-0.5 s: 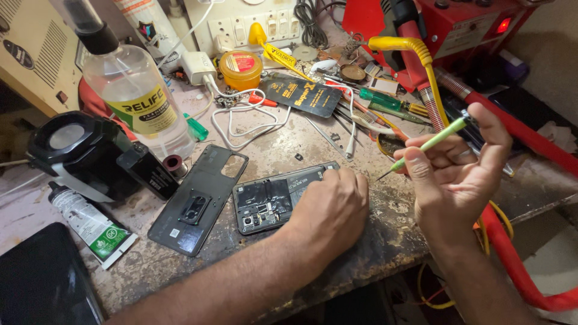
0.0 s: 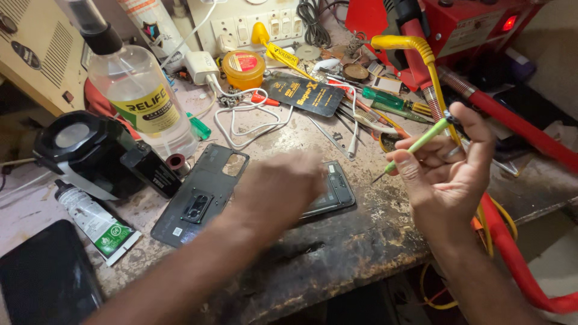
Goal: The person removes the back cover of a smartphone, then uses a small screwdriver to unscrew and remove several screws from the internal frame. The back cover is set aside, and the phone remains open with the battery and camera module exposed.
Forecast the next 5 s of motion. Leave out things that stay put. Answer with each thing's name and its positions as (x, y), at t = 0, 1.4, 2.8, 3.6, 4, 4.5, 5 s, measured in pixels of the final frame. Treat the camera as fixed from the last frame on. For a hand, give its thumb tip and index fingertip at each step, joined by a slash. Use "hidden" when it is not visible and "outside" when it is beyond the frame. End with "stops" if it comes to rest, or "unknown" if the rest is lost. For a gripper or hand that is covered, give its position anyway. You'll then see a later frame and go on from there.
green precision screwdriver: (417, 145) (368, 136) (363, 134) (364, 130) (352, 136) (369, 131) (356, 131)
left hand: (313, 176)/(303, 178) (339, 195)/(327, 172) (323, 174)/(324, 163) (317, 165)/(317, 162) (316, 162)/(318, 156) (331, 168)/(337, 162) (310, 158)/(315, 154)
right hand: (401, 155)/(455, 116) (355, 148)/(397, 99) (351, 146)/(386, 97) (350, 141)/(390, 100) (340, 149)/(373, 104) (353, 146)/(397, 105) (345, 140)/(377, 102)

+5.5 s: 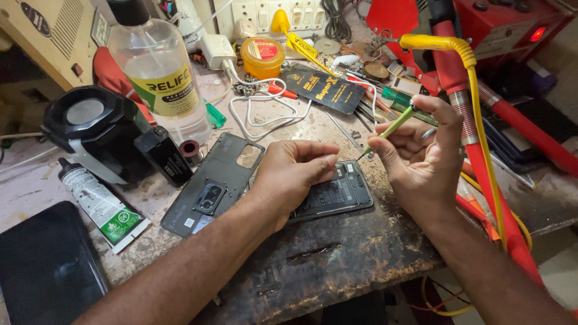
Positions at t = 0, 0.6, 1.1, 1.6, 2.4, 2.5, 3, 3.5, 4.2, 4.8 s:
green precision screwdriver: (388, 132) (385, 132) (370, 123) (375, 123) (368, 113) (377, 111) (376, 116) (376, 117) (383, 116) (355, 131)
left hand: (335, 158)/(339, 153) (334, 160)/(339, 156) (334, 161)/(341, 157) (334, 161)/(339, 157) (330, 154)/(338, 152) (322, 150)/(329, 145) (216, 178)/(240, 157) (217, 176)/(239, 151) (248, 183)/(259, 144) (259, 262)/(263, 128)
right hand: (372, 140)/(415, 100) (370, 142)/(409, 101) (363, 139)/(388, 84) (363, 144)/(396, 86) (354, 131)/(401, 77) (367, 122)/(411, 78) (364, 129)/(403, 80) (364, 130)/(406, 78) (373, 127)/(416, 76) (357, 150)/(359, 133)

